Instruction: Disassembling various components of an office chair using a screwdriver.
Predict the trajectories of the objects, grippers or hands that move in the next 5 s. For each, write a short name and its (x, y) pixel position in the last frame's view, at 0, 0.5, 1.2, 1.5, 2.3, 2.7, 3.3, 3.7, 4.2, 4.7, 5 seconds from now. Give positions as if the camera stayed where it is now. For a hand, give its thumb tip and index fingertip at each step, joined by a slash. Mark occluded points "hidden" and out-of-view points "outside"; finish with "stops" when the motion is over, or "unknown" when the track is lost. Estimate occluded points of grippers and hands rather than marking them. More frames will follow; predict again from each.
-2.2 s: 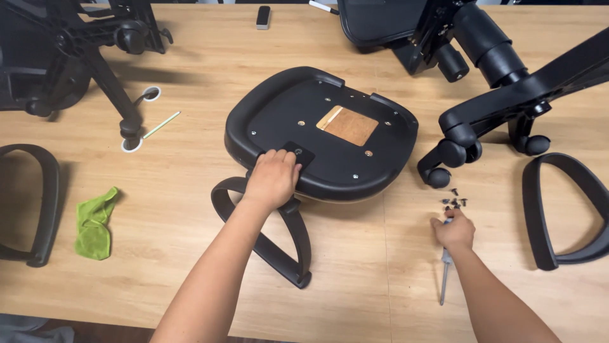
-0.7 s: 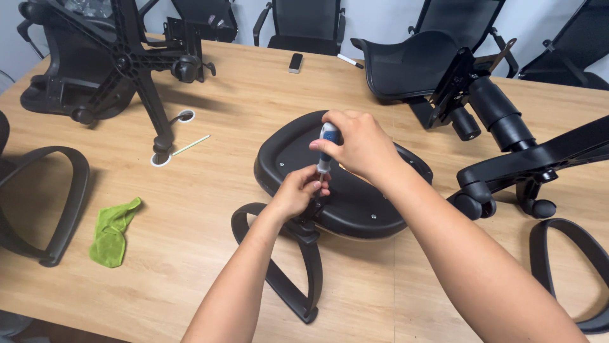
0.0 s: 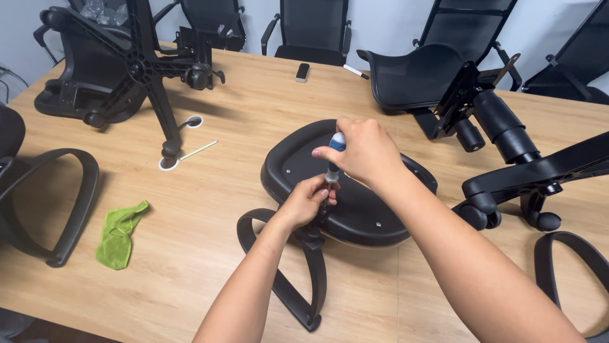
blue and white screwdriver: (334, 162) (337, 167) (334, 175) (336, 179) (339, 181) (338, 181) (341, 185) (351, 182) (344, 178) (344, 179) (343, 184)
left hand: (328, 190)/(338, 187) (331, 191)/(338, 190) (333, 198)/(337, 192) (335, 200)/(336, 197) (337, 200)/(338, 199) (338, 224)/(328, 191) (325, 238)/(312, 186) (327, 229)/(316, 188) (305, 224)/(307, 224) (317, 231)/(313, 224) (313, 232)/(313, 229)
right hand: (313, 156)/(344, 143) (334, 161)/(320, 128) (344, 166)/(333, 162) (328, 167)/(332, 152) (324, 155)/(350, 143) (342, 172)/(334, 164) (342, 184)/(333, 168) (341, 160)/(362, 159) (355, 174)/(341, 161) (342, 186)/(337, 161) (342, 179)/(341, 163)

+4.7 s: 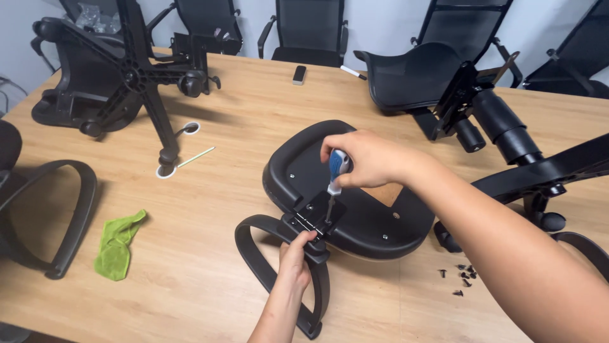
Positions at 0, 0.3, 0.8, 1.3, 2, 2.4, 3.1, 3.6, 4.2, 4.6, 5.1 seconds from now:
black chair seat: (348, 190) (343, 194) (343, 196) (342, 197) (349, 193) (349, 193) (349, 193) (349, 193) (349, 193) (346, 192) (338, 177)
black loop armrest with bracket: (285, 267) (282, 274) (275, 277) (273, 282) (272, 287) (273, 288) (262, 288) (231, 281) (195, 270) (200, 271) (200, 271)
blue and white screwdriver: (336, 181) (336, 185) (341, 201) (330, 227) (366, 257) (443, 282) (490, 315) (387, 273) (386, 269) (388, 270) (393, 246)
small black screw: (327, 222) (327, 222) (327, 222) hidden hidden hidden (480, 274) hidden hidden hidden hidden
left hand: (313, 232)/(309, 225) (309, 234)/(309, 230) (308, 238)/(310, 235) (310, 244)/(310, 240) (311, 244)/(273, 226) (338, 246)/(333, 219) (312, 241)/(310, 224) (287, 255)/(291, 242) (258, 277)/(269, 265) (296, 237)/(268, 216) (304, 245)/(300, 205)
right hand: (334, 188)/(329, 162) (334, 181)/(333, 164) (331, 212)/(335, 204) (322, 234)/(329, 230) (334, 236)/(338, 234) (414, 248)/(417, 251) (472, 278)/(481, 276) (369, 269)/(381, 278) (369, 266)/(380, 272) (369, 267)/(382, 277) (376, 242)/(387, 250)

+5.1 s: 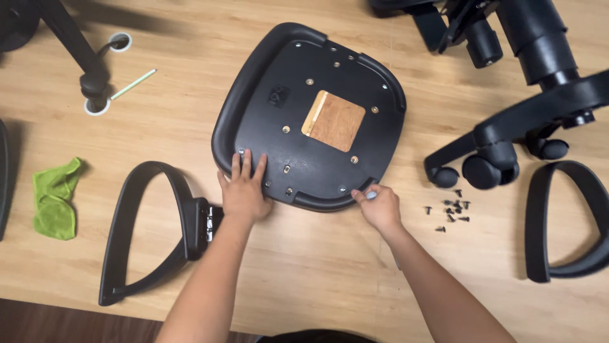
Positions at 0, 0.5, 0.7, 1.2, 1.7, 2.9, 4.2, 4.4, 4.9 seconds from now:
black chair seat: (310, 117) (258, 97) (238, 85) (226, 65) stops
blue and white screwdriver: (372, 197) (337, 165) (320, 155) (326, 150) (399, 159) (392, 161) (398, 178) (419, 187) (422, 192)
black wheeled chair base with gas lift and tilt mechanism: (557, 88) (557, 88) (557, 88) (557, 88) (559, 104) (555, 106) outside outside outside
left hand: (271, 200)/(264, 153) (280, 174)/(246, 143) (276, 154)/(239, 128) (317, 138)/(313, 141) (419, 172)/(409, 159) (418, 172)/(404, 160) (424, 175)/(410, 172) (446, 185)/(430, 179) (449, 192)/(421, 173)
right hand: (353, 193)/(365, 201) (317, 144)/(331, 140) (310, 144)/(316, 124) (316, 146)/(327, 141) (520, 169)/(473, 155) (465, 162)/(460, 153) outside/(604, 273) outside outside

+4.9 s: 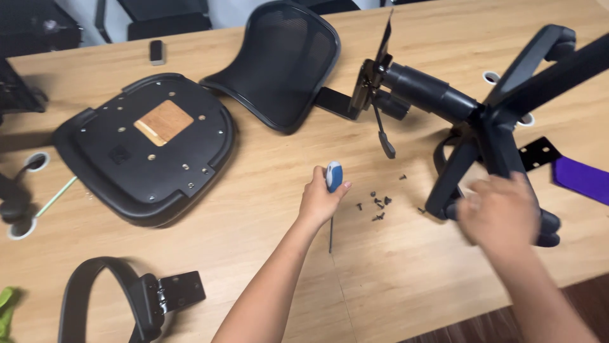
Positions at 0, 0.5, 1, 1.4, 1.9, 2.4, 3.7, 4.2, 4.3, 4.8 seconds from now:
blue and white screwdriver: (333, 191) (305, 226) (308, 218) (313, 191) stops
left hand: (349, 183)/(327, 176) (316, 216)/(293, 200) (327, 188)/(303, 174) (361, 120)/(357, 119) (374, 124)/(365, 128) (372, 124)/(365, 128) (370, 128)/(364, 129) (370, 129)/(364, 129) (369, 129)/(364, 129) (369, 127)/(361, 138)
right hand: (470, 196)/(468, 187) (380, 129)/(377, 128) (360, 94)/(358, 95) (358, 91)/(358, 93) (359, 91)/(358, 91) (358, 89)/(357, 91) (360, 92)/(360, 89) (361, 91)/(360, 90) (361, 92)/(361, 92) (370, 82)/(364, 87)

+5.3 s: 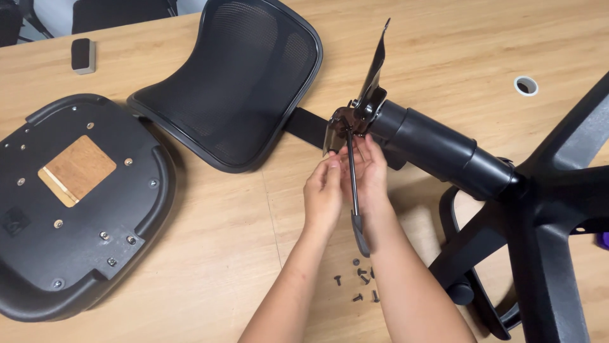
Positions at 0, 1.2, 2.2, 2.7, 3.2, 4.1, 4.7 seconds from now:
left hand: (334, 162)/(344, 159) (345, 173)/(350, 145) (304, 242)/(306, 234) (281, 300)/(288, 290) (352, 246)/(351, 235) (383, 148)/(371, 129) (374, 163)/(365, 132)
right hand: (370, 135)/(355, 137) (362, 139)/(359, 138) (327, 251)/(329, 240) (320, 285)/(317, 280) (389, 197)/(396, 191) (389, 106)/(385, 107) (397, 109)/(385, 106)

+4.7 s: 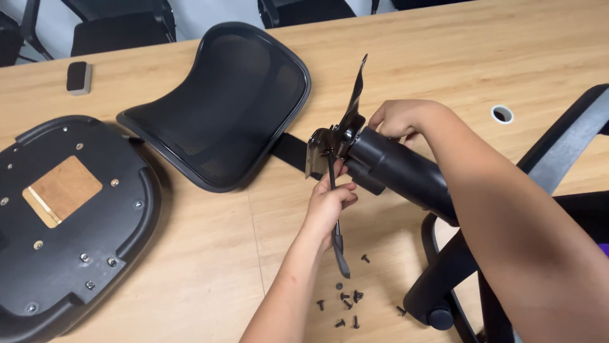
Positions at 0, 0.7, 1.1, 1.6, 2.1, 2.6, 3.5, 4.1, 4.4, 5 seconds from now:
black wheeled chair base with gas lift and tilt mechanism: (452, 210) (440, 197) (451, 212) (472, 229) (446, 221) (444, 217) (488, 220) stops
silver metal pin: hidden hidden hidden hidden hidden (378, 122) (306, 236) (300, 328) (296, 327) (290, 325)
left hand: (350, 194)/(342, 161) (350, 202)/(345, 156) (356, 206)/(350, 157) (358, 224)/(359, 162) (353, 229)/(348, 168) (353, 227)/(348, 165) (309, 253)/(318, 245) (301, 340)/(296, 334) (309, 324)/(292, 312) (272, 248)/(265, 238)
right hand: (374, 139)/(363, 136) (357, 136)/(348, 134) (362, 143)/(360, 145) (372, 139)/(363, 137) (365, 137)/(366, 136) (382, 121)/(377, 125) (303, 232)/(313, 219) (343, 305)/(338, 302) (344, 265)/(341, 263) (374, 196)/(363, 194)

